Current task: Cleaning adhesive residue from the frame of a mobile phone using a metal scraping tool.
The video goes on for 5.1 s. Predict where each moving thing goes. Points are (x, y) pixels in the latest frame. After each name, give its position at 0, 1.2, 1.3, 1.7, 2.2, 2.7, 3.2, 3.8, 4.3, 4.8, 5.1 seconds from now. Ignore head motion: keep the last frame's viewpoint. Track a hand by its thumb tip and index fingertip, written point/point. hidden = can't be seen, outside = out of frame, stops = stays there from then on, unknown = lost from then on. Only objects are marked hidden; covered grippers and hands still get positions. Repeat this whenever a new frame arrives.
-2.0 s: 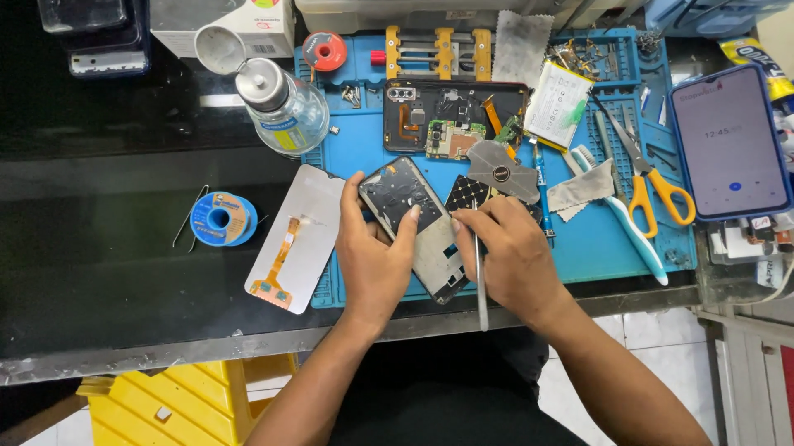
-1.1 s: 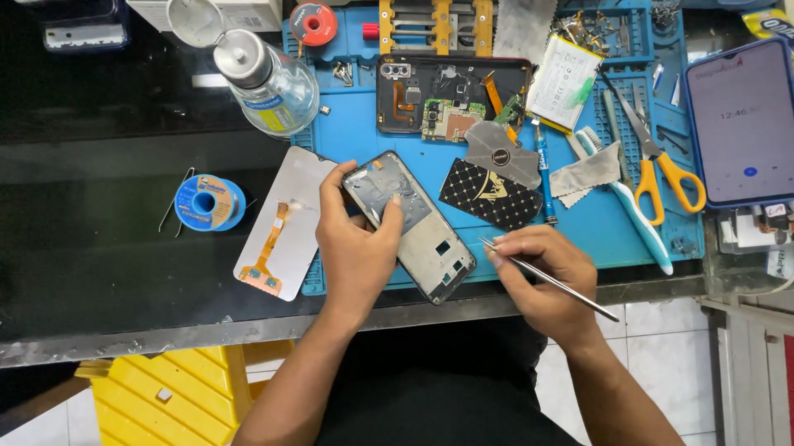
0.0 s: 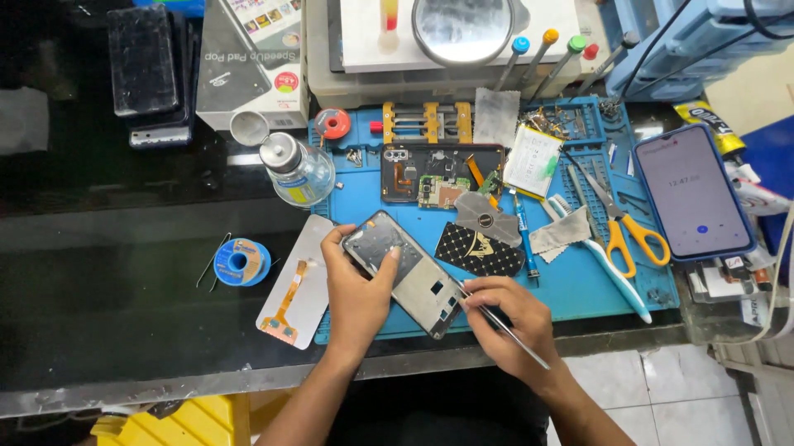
phone frame with metal plate: (404, 273) (404, 195) (401, 203) (380, 216) (400, 224) (388, 228) (395, 227) stops
thin metal scraping tool: (504, 327) (526, 228) (533, 236) (502, 254) (496, 261) (499, 259) (494, 262) (488, 263) (486, 266) stops
left hand: (394, 251)/(357, 229) (420, 194)/(410, 156) (412, 200)/(406, 170) (387, 211)/(368, 193) (403, 215)/(367, 191) (386, 230)/(320, 180) (394, 225)/(329, 184) stops
right hand: (464, 306)/(467, 304) (477, 215)/(481, 192) (491, 216)/(490, 197) (460, 244)/(464, 237) (462, 246)/(464, 248) (462, 242)/(467, 243) (460, 249)/(463, 249) (462, 249)/(459, 252) (453, 246)/(458, 253) (454, 246)/(461, 258) (455, 248)/(462, 258)

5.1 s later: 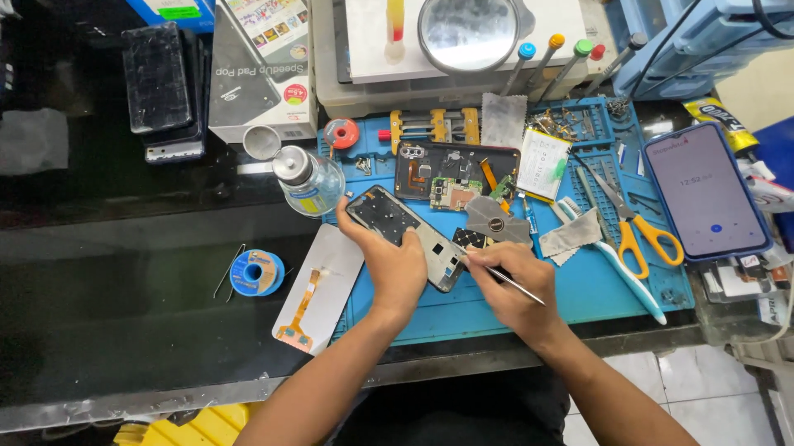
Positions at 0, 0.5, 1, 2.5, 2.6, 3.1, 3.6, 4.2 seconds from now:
phone frame with metal plate: (407, 235) (413, 242) (417, 250) stops
thin metal scraping tool: (499, 275) (496, 271) (499, 270) (499, 271) (508, 273) (496, 269) (486, 262) (491, 265)
left hand: (409, 233)/(345, 197) (394, 218)/(364, 198) (395, 231)/(375, 203) stops
right hand: (467, 254)/(474, 263) (467, 256)/(463, 253) (472, 256)/(463, 250) (471, 253)/(463, 250) (476, 256)/(470, 254) (467, 248)/(459, 243) (459, 242)/(448, 240) (465, 247)/(455, 245)

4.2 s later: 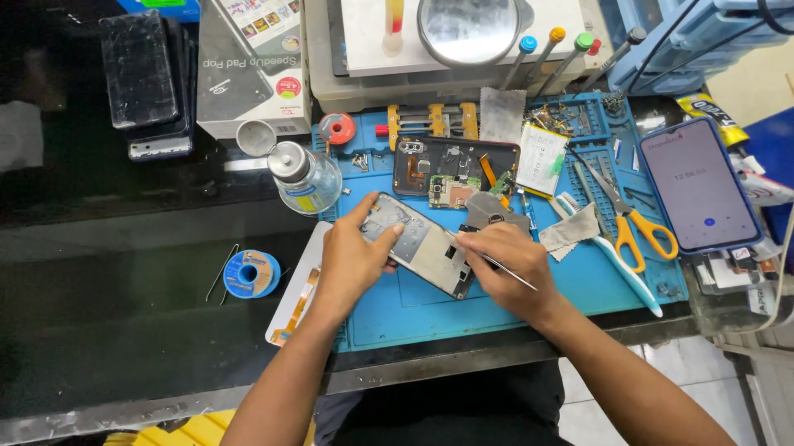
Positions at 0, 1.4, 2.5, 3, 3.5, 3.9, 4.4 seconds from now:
thin metal scraping tool: (491, 260) (492, 258) (517, 273) (502, 261) (517, 265) (504, 255) (495, 253)
right hand: (465, 243)/(456, 241) (461, 238)/(451, 237) (482, 249)/(479, 249) (469, 240)/(463, 241) (480, 245)/(477, 246) (472, 234)/(461, 234) (459, 234)/(450, 232)

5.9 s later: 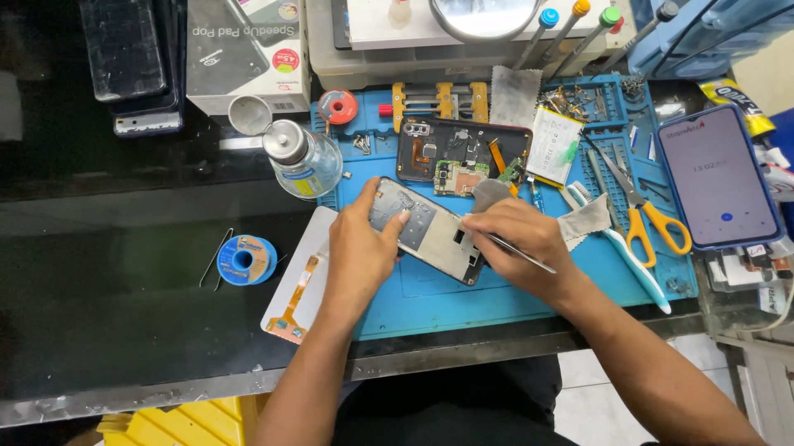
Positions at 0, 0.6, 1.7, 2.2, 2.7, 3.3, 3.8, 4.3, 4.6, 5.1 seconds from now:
phone frame with metal plate: (428, 230) (423, 227) (424, 232) (424, 235) (420, 235) (418, 251) stops
thin metal scraping tool: (507, 245) (554, 224) (551, 207) (496, 261) (483, 270) (493, 306) (478, 307) (531, 289) (527, 298) (522, 303)
right hand: (470, 224)/(461, 223) (516, 202)/(505, 190) (493, 206)/(493, 202) (460, 223)/(461, 223) (460, 228)/(461, 229) (477, 264)/(452, 253) (464, 262)/(459, 255) (477, 273)/(483, 265) (483, 280)/(483, 277) (480, 280)/(482, 282)

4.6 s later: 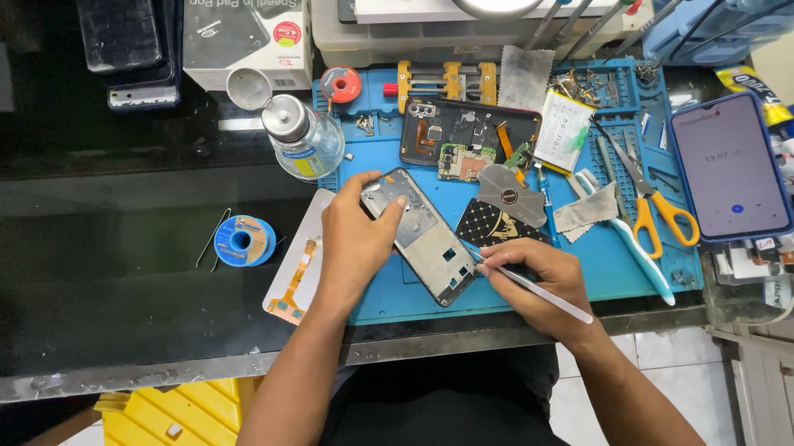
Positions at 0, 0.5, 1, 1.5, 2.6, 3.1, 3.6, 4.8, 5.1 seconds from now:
thin metal scraping tool: (530, 286) (525, 290) (520, 291) (517, 296) (526, 307) (541, 321) (532, 315) (527, 322) (540, 327)
right hand: (486, 266)/(485, 263) (483, 267)/(484, 268) (478, 266)/(480, 270) (478, 273)/(476, 278) (484, 281)/(480, 287) (495, 295)/(491, 301) (490, 285)/(487, 295) (486, 288)/(490, 289) (488, 293)/(493, 290)

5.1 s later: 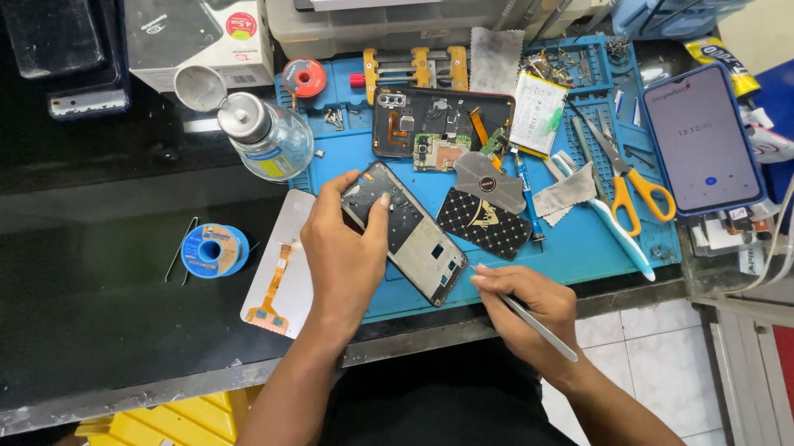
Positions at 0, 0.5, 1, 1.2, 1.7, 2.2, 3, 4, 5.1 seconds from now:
phone frame with metal plate: (404, 233) (403, 233) (403, 235) (403, 236) (403, 234) (404, 230) (404, 229) (404, 223) (408, 214)
thin metal scraping tool: (525, 316) (513, 312) (513, 313) (512, 314) (513, 313) (514, 316) (516, 308) (519, 299) (524, 269)
left hand: (382, 200)/(357, 175) (376, 200)/(351, 179) (372, 201)/(348, 181) (373, 199)/(349, 180) (376, 197)/(350, 178) (374, 194)/(349, 172) (373, 194)/(347, 172) (370, 187)/(346, 166) (376, 180)/(345, 164)
right hand: (472, 285)/(476, 282) (470, 279)/(473, 275) (479, 286)/(473, 272) (482, 292)/(474, 276) (481, 290)/(471, 275) (482, 289)/(475, 274) (478, 273)/(468, 273) (487, 274)/(473, 260) (490, 240)/(476, 242)

